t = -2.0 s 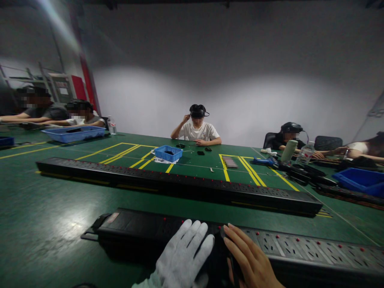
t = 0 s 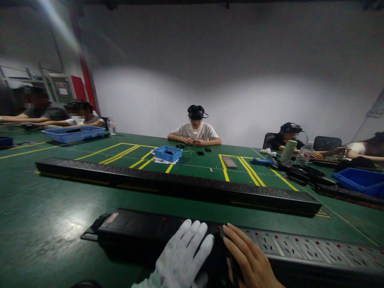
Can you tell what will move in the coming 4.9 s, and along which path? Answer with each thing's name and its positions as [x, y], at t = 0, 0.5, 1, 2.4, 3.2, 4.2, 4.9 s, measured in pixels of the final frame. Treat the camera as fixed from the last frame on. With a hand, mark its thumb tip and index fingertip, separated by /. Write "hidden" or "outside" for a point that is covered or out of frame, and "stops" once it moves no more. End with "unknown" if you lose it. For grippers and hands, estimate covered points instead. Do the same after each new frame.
long black power strip: [235, 251] [235, 252] [235, 251] [228, 247] [222, 244] [230, 246] [229, 247]
left hand: [208, 265]/[212, 236] [205, 263]/[212, 236] [207, 265]/[211, 237] [201, 242]/[209, 234] [186, 246]/[189, 221] [183, 244]/[191, 221] [182, 243]/[190, 221]
right hand: [240, 255]/[222, 239] [239, 253]/[222, 239] [240, 254]/[222, 240] [240, 239]/[225, 228] [209, 218]/[200, 213] [213, 260]/[200, 250] [213, 261]/[200, 250]

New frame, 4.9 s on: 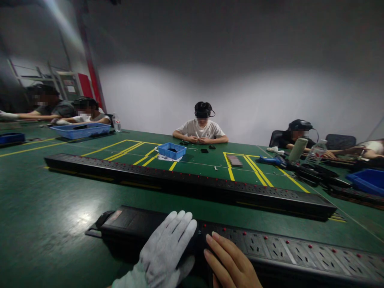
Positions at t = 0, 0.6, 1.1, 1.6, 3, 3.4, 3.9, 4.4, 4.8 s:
left hand: [186, 245]/[195, 223] [185, 247]/[195, 224] [184, 246]/[195, 223] [183, 245]/[195, 224] [182, 247]/[194, 224] [182, 246]/[194, 224] [184, 246]/[198, 225] [190, 248]/[190, 216] [184, 238]/[183, 210]

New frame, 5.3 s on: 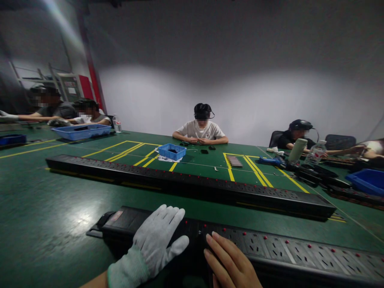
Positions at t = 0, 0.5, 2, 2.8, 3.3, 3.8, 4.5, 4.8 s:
left hand: [183, 237]/[182, 211] [182, 237]/[190, 217] [181, 245]/[193, 226] stops

